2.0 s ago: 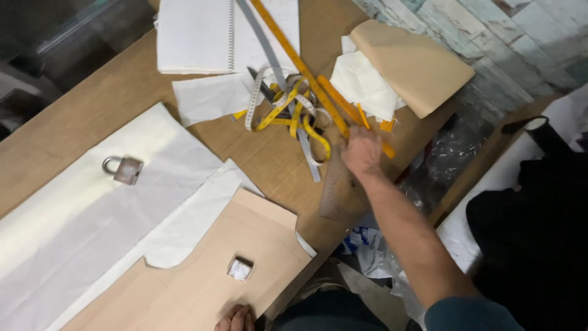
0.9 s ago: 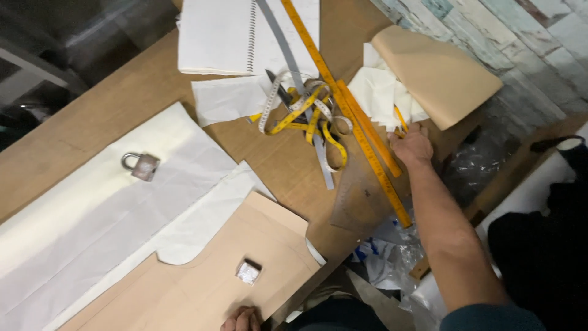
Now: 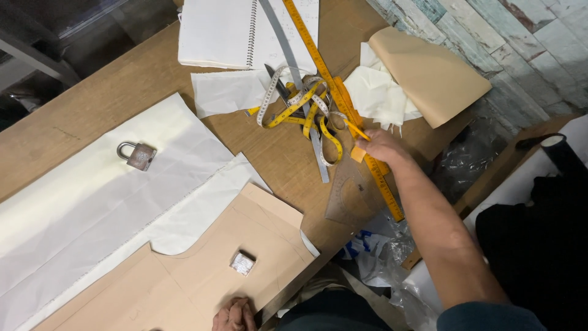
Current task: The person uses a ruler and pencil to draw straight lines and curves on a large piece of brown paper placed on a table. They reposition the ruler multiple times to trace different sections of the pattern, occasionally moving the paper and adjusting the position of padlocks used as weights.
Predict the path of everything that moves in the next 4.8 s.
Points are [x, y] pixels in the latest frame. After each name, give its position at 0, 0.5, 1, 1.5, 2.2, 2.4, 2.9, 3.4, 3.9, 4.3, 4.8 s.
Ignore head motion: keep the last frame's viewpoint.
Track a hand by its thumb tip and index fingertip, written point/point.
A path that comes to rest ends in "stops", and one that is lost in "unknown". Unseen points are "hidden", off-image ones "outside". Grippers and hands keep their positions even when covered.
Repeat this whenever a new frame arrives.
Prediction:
short orange ruler: [360, 126] [361, 126] [373, 126] [260, 228] outside outside [208, 286] [242, 241] [246, 241] [244, 239] [246, 236]
yellow pencil: [358, 131] [362, 124] [374, 120] [298, 214] [195, 324] [194, 327] [290, 239] [315, 205] [329, 187] [312, 202] [306, 212]
left hand: [245, 304]/[246, 300] [245, 303]/[246, 299] [249, 306]/[246, 298] [251, 312]/[251, 285] outside outside [257, 294]/[267, 291] [269, 253]/[252, 232] [279, 249]/[249, 227] [281, 246]/[246, 221] [282, 244]/[247, 220]
right hand: [355, 141]/[360, 136] [359, 136]/[371, 135] [377, 133]/[383, 137] [282, 226]/[284, 227] outside outside [288, 255]/[288, 237] [320, 218]/[313, 213] [332, 196]/[329, 189] [319, 209]/[309, 189] [300, 220]/[300, 205]

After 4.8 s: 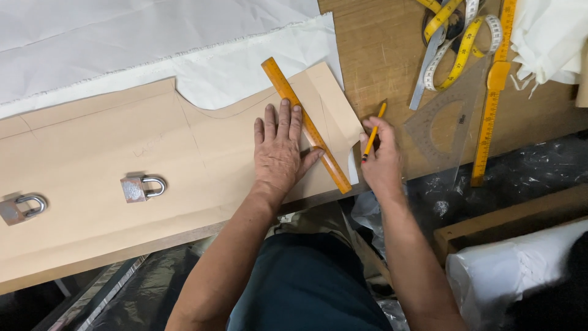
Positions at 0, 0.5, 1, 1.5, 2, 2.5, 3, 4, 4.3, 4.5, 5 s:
yellow pencil: [375, 131] [365, 136] [363, 137] [362, 138] [362, 137] [385, 112] [355, 119] [331, 91] [332, 94] [328, 94] [360, 146]
brown paper pattern piece: [165, 175] [165, 175] [165, 175] [165, 175] [165, 175] [165, 175] [157, 174] [154, 168] [157, 169] [154, 170] [162, 175]
right hand: [361, 136]/[370, 119] [331, 162]/[364, 122] [331, 166]/[363, 124] [331, 163]/[361, 124] [330, 164]/[361, 124] [376, 118]/[376, 98] [355, 119]/[344, 107] [326, 87]/[314, 77] [328, 90]/[316, 80] [322, 91]/[312, 80] [353, 143]/[343, 132]

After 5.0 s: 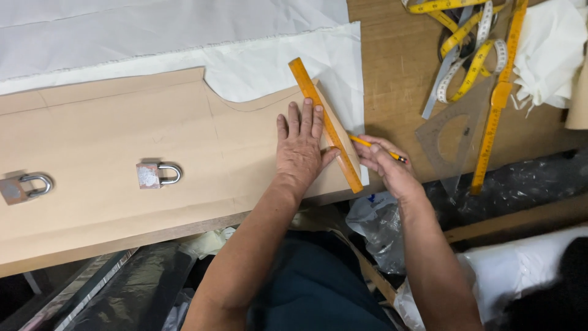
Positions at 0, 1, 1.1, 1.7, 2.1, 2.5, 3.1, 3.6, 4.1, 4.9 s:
short orange ruler: [326, 125] [327, 132] [328, 132] [301, 155] [303, 186] [295, 187] [263, 198] [309, 183] [313, 180] [318, 174]
yellow pencil: [378, 148] [395, 187] [396, 189] [361, 245] [364, 234] [363, 207] [315, 197] [371, 226] [365, 224] [359, 205]
brown paper pattern piece: [170, 165] [200, 131] [200, 131] [200, 131] [200, 131] [202, 131] [202, 140] [221, 152] stops
left hand: [340, 152]/[318, 109] [291, 139]/[319, 93] [295, 117]/[320, 90] [271, 176]/[267, 170] [277, 196]/[280, 184] [271, 211]/[292, 195] [235, 222]/[253, 210] [290, 198]/[311, 183] [305, 191]/[334, 160] [310, 180]/[344, 157]
right hand: [372, 144]/[362, 134] [389, 189]/[390, 170] [391, 192]/[392, 172] [361, 241]/[362, 229] [367, 232]/[365, 218] [351, 197]/[370, 197] [314, 196]/[319, 186] [377, 223]/[375, 209] [370, 220]/[365, 208] [362, 191]/[359, 179]

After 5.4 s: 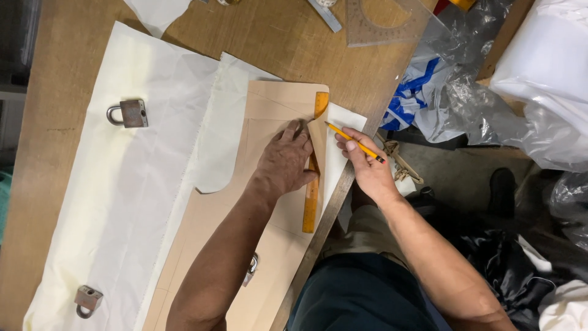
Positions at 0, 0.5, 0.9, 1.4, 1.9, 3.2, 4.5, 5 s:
short orange ruler: [315, 163] [315, 161] [315, 161] [315, 161] [317, 175] [324, 185] [338, 192] [345, 193]
yellow pencil: [354, 142] [372, 144] [370, 146] [366, 156] [365, 153] [365, 161] [368, 161] [370, 163]
brown paper pattern piece: [239, 225] [237, 227] [237, 227] [238, 228] [245, 240] stops
left hand: [316, 175]/[313, 136] [315, 174]/[318, 131] [314, 172]/[318, 131] [315, 173]/[318, 131] [317, 185]/[318, 144] [329, 197]/[319, 156] [349, 203]/[325, 166] [358, 202]/[328, 168]
right hand: [349, 142]/[345, 128] [357, 136]/[351, 127] [354, 138]/[349, 129] [352, 150]/[347, 142] [352, 147]/[346, 140] [351, 158]/[344, 150] [354, 160]/[345, 156] [357, 164]/[348, 160]

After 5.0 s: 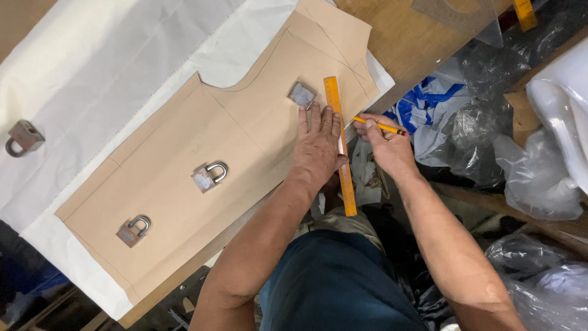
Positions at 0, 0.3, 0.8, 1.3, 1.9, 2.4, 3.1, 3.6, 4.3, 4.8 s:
short orange ruler: [341, 146] [345, 149] [347, 149] [349, 151] [349, 152] [296, 120] [264, 90] [269, 96] [264, 84] [264, 83]
yellow pencil: [379, 126] [380, 122] [376, 131] [374, 133] [375, 174] [303, 163] [237, 124] [231, 32] [245, 20] [245, 23]
left hand: [348, 160]/[336, 116] [352, 161]/[338, 120] [357, 163]/[338, 122] [359, 162]/[337, 123] [361, 162]/[336, 121] [272, 184]/[274, 171] [235, 119]/[238, 133] [205, 30]/[214, 33] [221, 11]/[232, 19] [222, 15]/[231, 20]
right hand: [367, 121]/[360, 116] [369, 118]/[360, 114] [366, 128]/[357, 122] [366, 133]/[357, 127] [370, 183]/[366, 187] [284, 163]/[282, 164] [240, 137]/[246, 140] [259, 103]/[288, 56] [252, 91]/[286, 46] [250, 91]/[286, 46]

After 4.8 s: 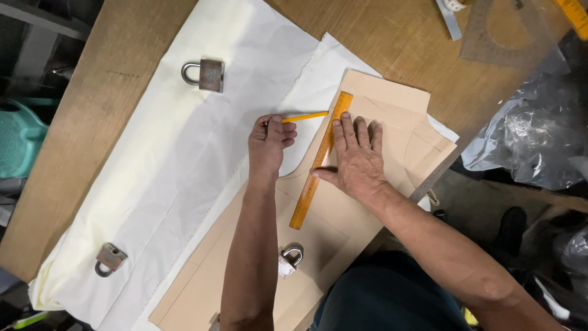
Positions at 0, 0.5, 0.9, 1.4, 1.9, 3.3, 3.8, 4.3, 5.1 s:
yellow pencil: [298, 118] [288, 140] [283, 155] [279, 159] [279, 164] [384, 151] [381, 148] stops
small silver padlock: hidden hidden hidden hidden hidden [367, 165] [359, 192] [360, 185] hidden
left hand: [275, 118]/[284, 118] [268, 137]/[276, 140] [265, 154]/[273, 155] [261, 158]/[270, 159] [261, 163]/[269, 164] [387, 184]/[365, 167] [363, 201]/[350, 197] [381, 202]/[357, 184] [308, 205]/[293, 195]
right hand: [312, 175]/[337, 124] [313, 174]/[338, 123] [312, 174]/[339, 125] [312, 174]/[338, 124] [312, 174]/[340, 125] [371, 150]/[376, 139] [372, 148]/[364, 130] [372, 151]/[359, 131] [371, 155]/[355, 135]

